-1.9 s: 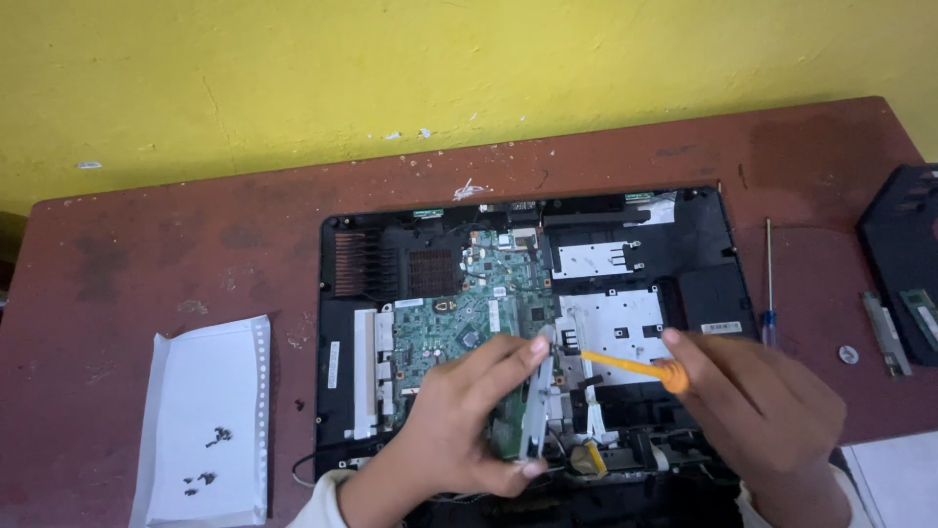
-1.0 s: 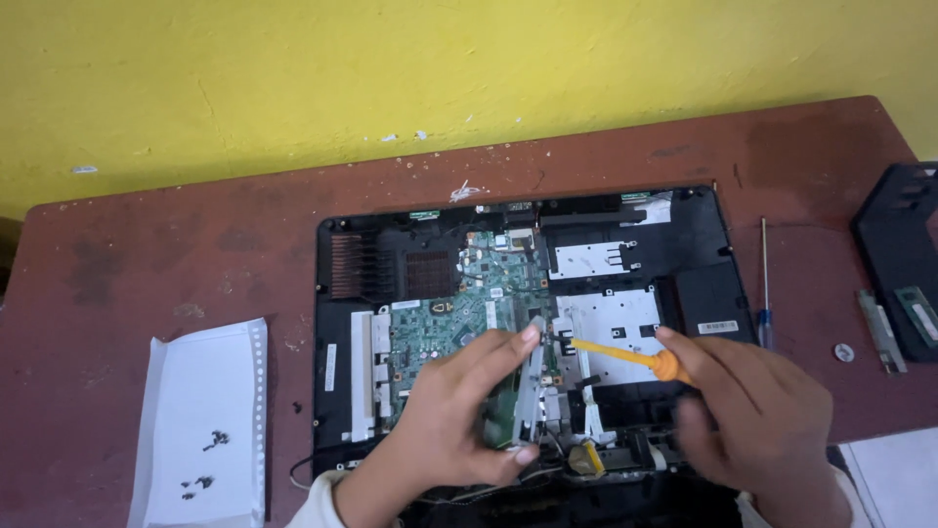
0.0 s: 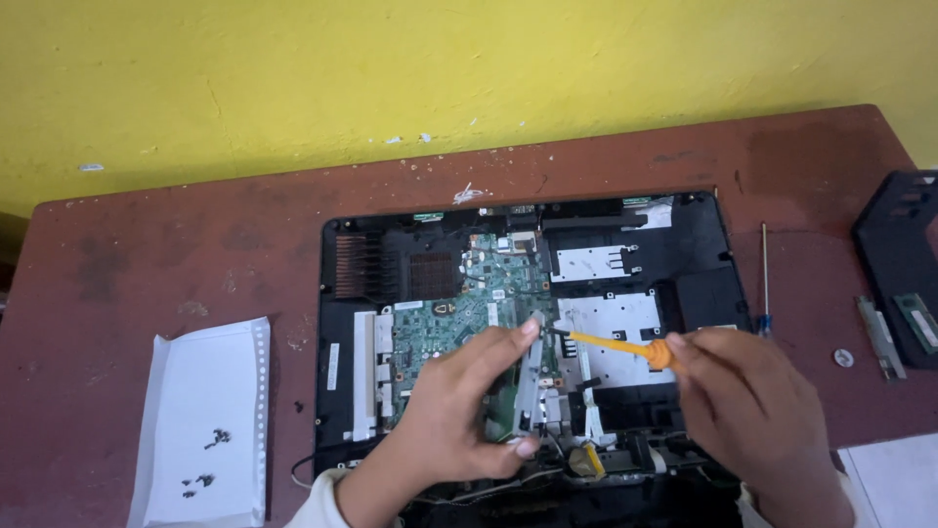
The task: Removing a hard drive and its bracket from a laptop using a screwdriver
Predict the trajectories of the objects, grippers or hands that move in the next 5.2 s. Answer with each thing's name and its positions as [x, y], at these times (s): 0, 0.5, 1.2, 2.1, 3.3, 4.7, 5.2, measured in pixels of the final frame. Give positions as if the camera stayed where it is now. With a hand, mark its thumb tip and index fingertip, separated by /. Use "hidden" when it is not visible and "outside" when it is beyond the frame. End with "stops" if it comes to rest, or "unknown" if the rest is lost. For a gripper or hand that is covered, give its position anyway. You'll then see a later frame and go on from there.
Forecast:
right hand: [679, 362]/[672, 335] [689, 379]/[675, 333] [693, 371]/[687, 343] [699, 359]/[701, 362] [684, 345]/[687, 338] [664, 360]/[669, 342] [662, 341]/[655, 336]

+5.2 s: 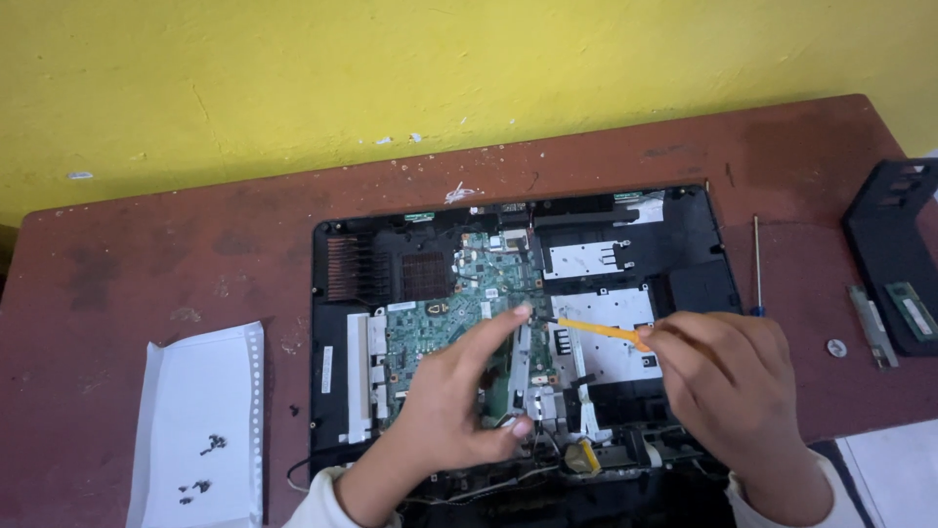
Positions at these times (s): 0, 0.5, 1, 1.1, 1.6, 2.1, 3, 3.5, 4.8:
left hand: [527, 417]/[525, 315] [523, 413]/[505, 312] [517, 423]/[515, 322] [516, 421]/[514, 322] [518, 415]/[513, 316] [520, 415]/[513, 316] [527, 426]/[519, 324] [532, 423]/[524, 322] [535, 420]/[528, 322]
right hand: [652, 335]/[645, 330] [649, 361]/[630, 323] [657, 355]/[644, 326] [648, 369]/[645, 330] [674, 352]/[655, 327] [671, 345]/[663, 321] [684, 347]/[685, 345] [670, 355]/[658, 329] [657, 364]/[636, 317]

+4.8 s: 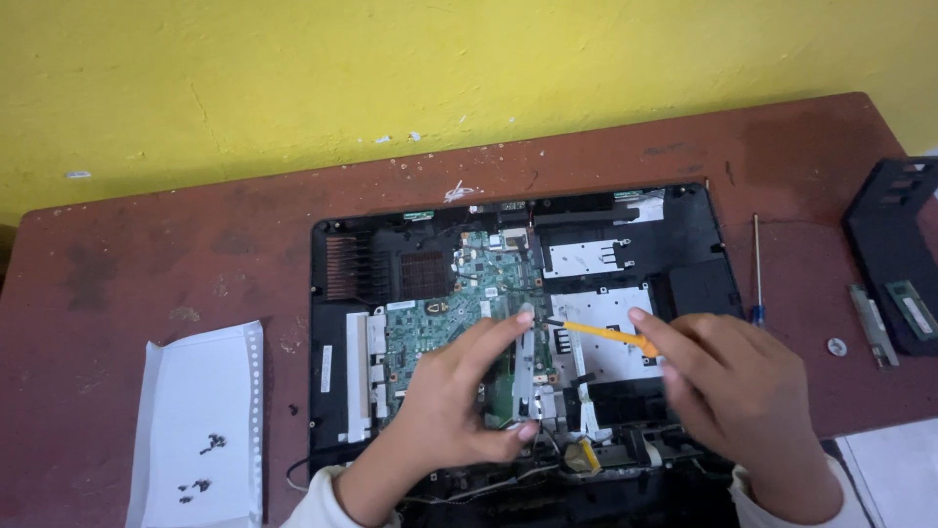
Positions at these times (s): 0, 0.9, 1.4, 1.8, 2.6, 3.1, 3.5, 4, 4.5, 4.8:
hard drive with metal bracket: [516, 371] [512, 368] [507, 364] [505, 358] [467, 370] [464, 384] [419, 380] outside outside outside
orange screwdriver: [645, 345] [643, 342] [642, 342] [641, 342] [640, 331] [638, 328] [647, 305] [415, 368] [330, 376] [299, 386]
small black screw: hidden [533, 318] [538, 318] [539, 319] [541, 307] [541, 303] [556, 275] [399, 342] [278, 395] [278, 400]
left hand: [535, 417]/[527, 319] [528, 421]/[516, 317] [526, 420]/[506, 301] [521, 418]/[501, 294] [460, 400]/[515, 314] [423, 405]/[515, 316] [387, 420]/[467, 305] outside/[558, 460] outside/[623, 519] outside/[619, 523]
right hand: [657, 360]/[636, 313] [673, 349]/[635, 320] [670, 349]/[634, 318] [667, 351]/[632, 318] [669, 346]/[638, 311] [668, 337]/[630, 309] [671, 321]/[641, 287] [453, 370]/[424, 354] [355, 381]/[321, 374] [319, 385]/[307, 375]

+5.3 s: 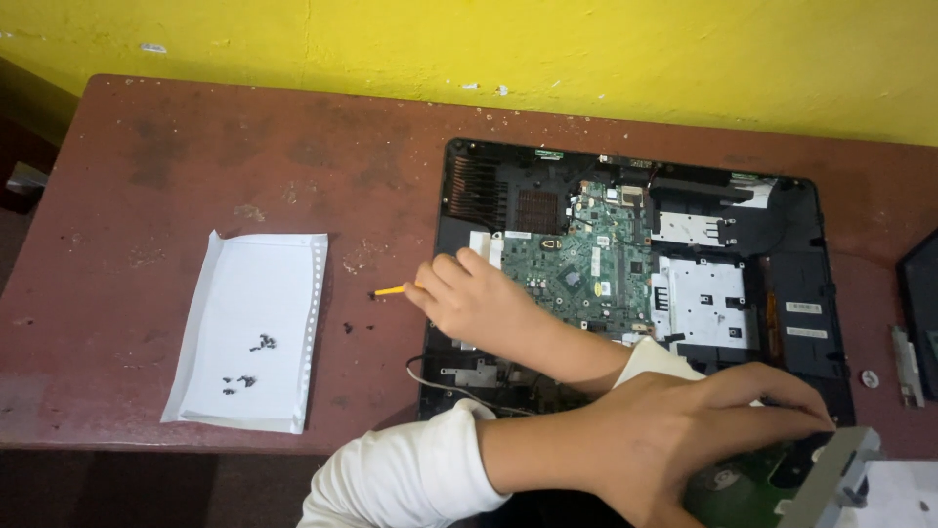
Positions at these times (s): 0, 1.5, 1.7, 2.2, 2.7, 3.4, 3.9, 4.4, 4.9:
orange screwdriver: [403, 289] [402, 256] [412, 263] [407, 275] [411, 280] [402, 254] [399, 248] [374, 268] [345, 295]
small black screw: [371, 295] [356, 272] [359, 276] [354, 287] [362, 296] hidden hidden hidden hidden
left hand: outside/[833, 422] outside/[826, 427] outside/[827, 428] outside/[827, 428] outside/[822, 428] outside/[922, 510] outside/[918, 520] outside/[922, 518] outside
right hand: [420, 284]/[407, 282] [424, 250]/[399, 249] [432, 256]/[406, 257] [430, 266]/[396, 271] [420, 272]/[413, 278] [411, 257]/[413, 253] [429, 248]/[415, 248] [401, 268]/[386, 273] [380, 292]/[359, 302]

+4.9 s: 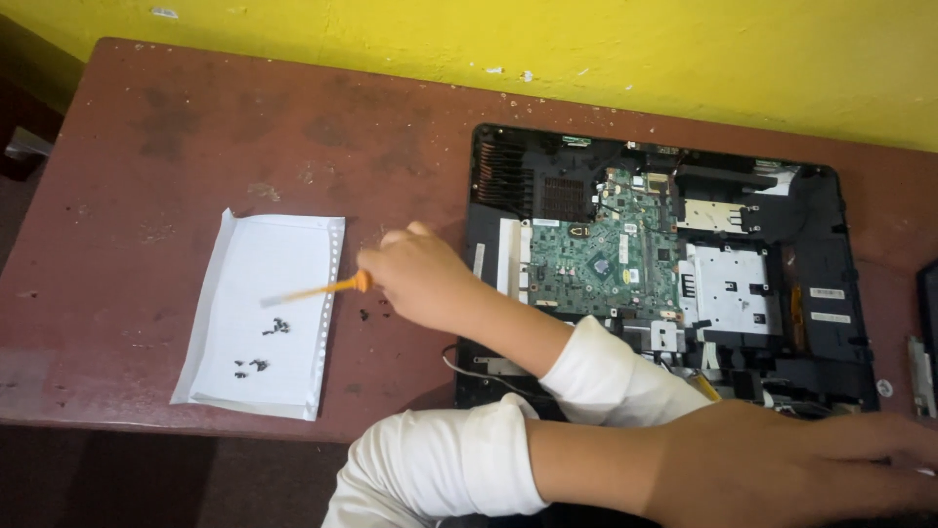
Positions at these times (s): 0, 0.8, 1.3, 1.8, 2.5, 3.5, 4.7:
hard drive with metal bracket: hidden [756, 228] [730, 217] [737, 223] [730, 221] [718, 232] [777, 198]
orange screwdriver: [356, 282] [798, 301] [767, 275] [721, 274] [730, 270] [807, 296] [811, 272]
left hand: outside/[935, 497] [758, 320]/[812, 171] [756, 264]/[765, 179] [765, 262]/[759, 165] [761, 257]/[744, 161] [725, 288]/[753, 173] [778, 256]/[793, 166]
right hand: [391, 279]/[370, 289] [812, 321]/[796, 319] [764, 290]/[756, 258] [735, 276]/[729, 255] [743, 278]/[741, 252] [806, 307]/[815, 282] [826, 284]/[838, 272]

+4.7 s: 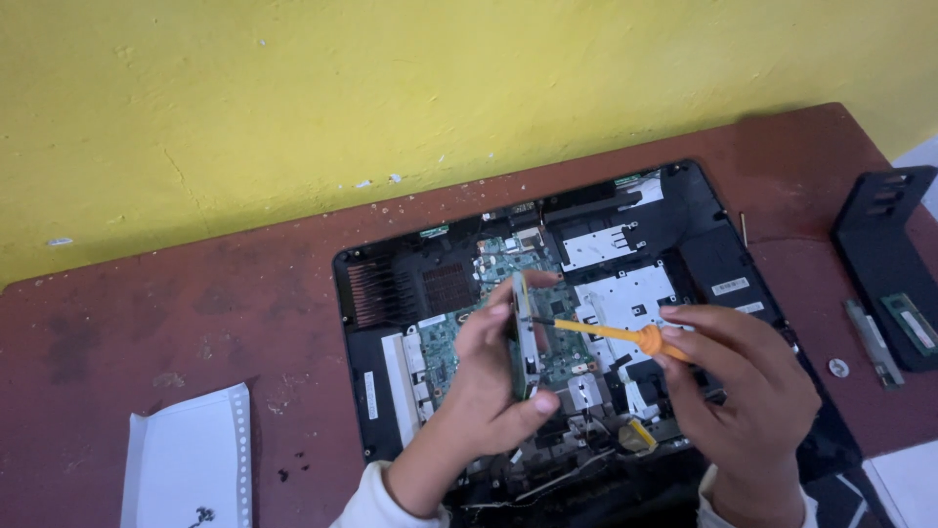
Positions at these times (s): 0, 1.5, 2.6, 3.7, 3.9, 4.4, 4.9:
hard drive with metal bracket: [525, 337] [533, 346] [542, 347] [535, 349] [537, 351] [541, 356] [542, 348]
orange screwdriver: [648, 340] [671, 340] [683, 347] [681, 351] [687, 359] [693, 342] [678, 335]
left hand: [551, 391]/[521, 308] [548, 404]/[537, 329] [554, 403]/[542, 325] [550, 407]/[540, 333] [553, 413]/[543, 335] [558, 421]/[547, 342] [558, 408]/[546, 332]
right hand: [666, 349]/[670, 336] [694, 339]/[689, 328] [695, 318]/[704, 334] [702, 355]/[701, 334] [709, 357]/[718, 349] [710, 331]/[726, 343] [697, 347]/[680, 316]

